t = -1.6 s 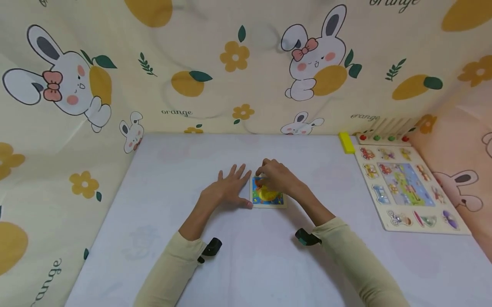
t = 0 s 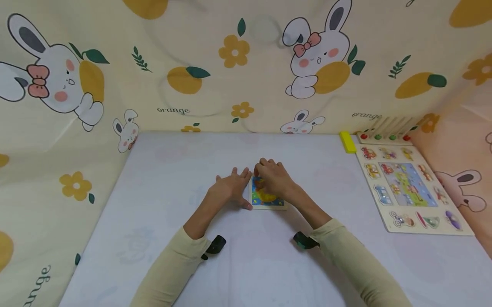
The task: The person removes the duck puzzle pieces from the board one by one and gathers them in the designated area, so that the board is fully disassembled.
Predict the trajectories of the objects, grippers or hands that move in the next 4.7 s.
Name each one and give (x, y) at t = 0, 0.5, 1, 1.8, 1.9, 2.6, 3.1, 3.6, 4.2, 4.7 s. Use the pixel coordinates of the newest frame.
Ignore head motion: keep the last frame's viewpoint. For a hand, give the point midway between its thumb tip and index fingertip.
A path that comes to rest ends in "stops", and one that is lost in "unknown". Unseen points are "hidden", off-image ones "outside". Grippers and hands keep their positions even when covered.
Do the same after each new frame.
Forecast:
blue corner puzzle piece with duck beak: (258, 183) (257, 181) (262, 176) (296, 175) stops
right hand: (261, 182) (259, 183) (267, 174) (302, 172) (301, 173) (298, 175) (299, 175) (299, 175) (297, 172) (284, 173)

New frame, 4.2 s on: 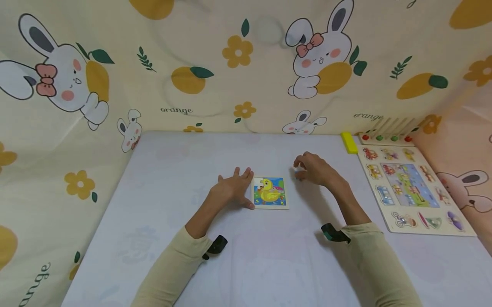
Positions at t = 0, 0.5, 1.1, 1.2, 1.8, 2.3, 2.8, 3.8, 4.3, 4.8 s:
duck head puzzle piece: (268, 182) (268, 182) (268, 182) (267, 181) (267, 181) (267, 181) (268, 181) (278, 169) (308, 167) (313, 175)
right hand: (299, 172) (286, 173) (274, 183) (274, 184) (273, 183) (274, 182) (275, 182) (286, 166) (315, 164) (320, 171)

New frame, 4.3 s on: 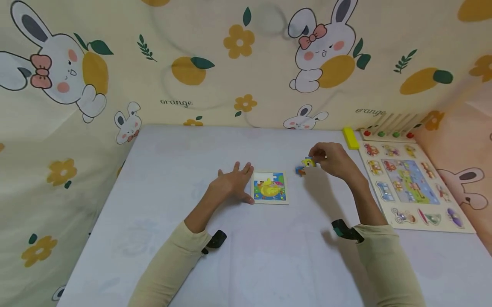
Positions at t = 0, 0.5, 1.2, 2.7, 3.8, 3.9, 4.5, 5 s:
blue and green corner puzzle piece: (279, 177) (279, 177) (279, 177) (279, 177) (278, 177) (278, 177) (277, 175) (309, 163)
right hand: (316, 159) (320, 166) (314, 171) (290, 172) (283, 180) (283, 180) (286, 172) (317, 159)

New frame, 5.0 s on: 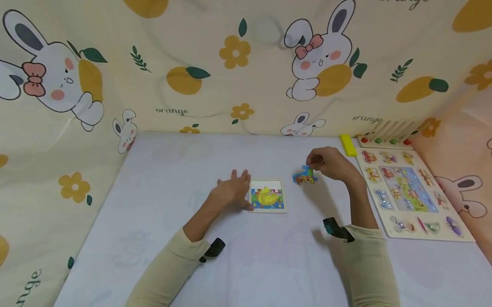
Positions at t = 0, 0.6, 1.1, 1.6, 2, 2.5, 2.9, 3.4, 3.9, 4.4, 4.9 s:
blue and green corner puzzle piece: (307, 171) (321, 177) stops
right hand: (314, 167) (330, 173) (326, 179) (325, 180) (325, 180) (323, 173) (309, 168) (281, 177) (263, 192) stops

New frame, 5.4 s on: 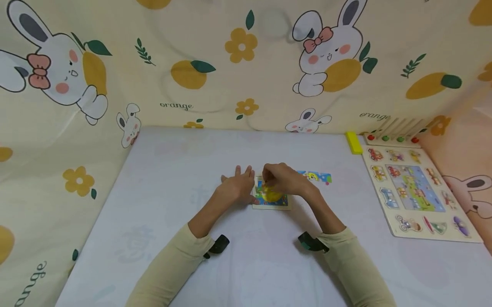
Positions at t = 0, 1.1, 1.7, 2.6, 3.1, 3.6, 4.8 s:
blue edge puzzle piece with duck chest: (263, 188) (303, 186) (304, 185) hidden hidden hidden hidden
right hand: (270, 184) (313, 187) (313, 187) (282, 184) (278, 191) (278, 191) (277, 184)

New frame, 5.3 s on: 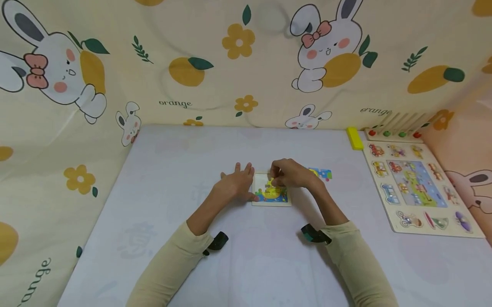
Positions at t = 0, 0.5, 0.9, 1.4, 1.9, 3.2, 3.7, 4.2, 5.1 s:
yellow duck body puzzle piece: (272, 185) (275, 179) (313, 177) (316, 181) stops
duck tail puzzle piece with pink patch: (281, 189) (281, 189) (281, 189) (281, 189) (281, 189) (281, 189) (280, 187) (280, 186) (300, 179)
right hand: (277, 181) (284, 176) (318, 171) (322, 175) (321, 182) (317, 179) (287, 187) (287, 190) (309, 176)

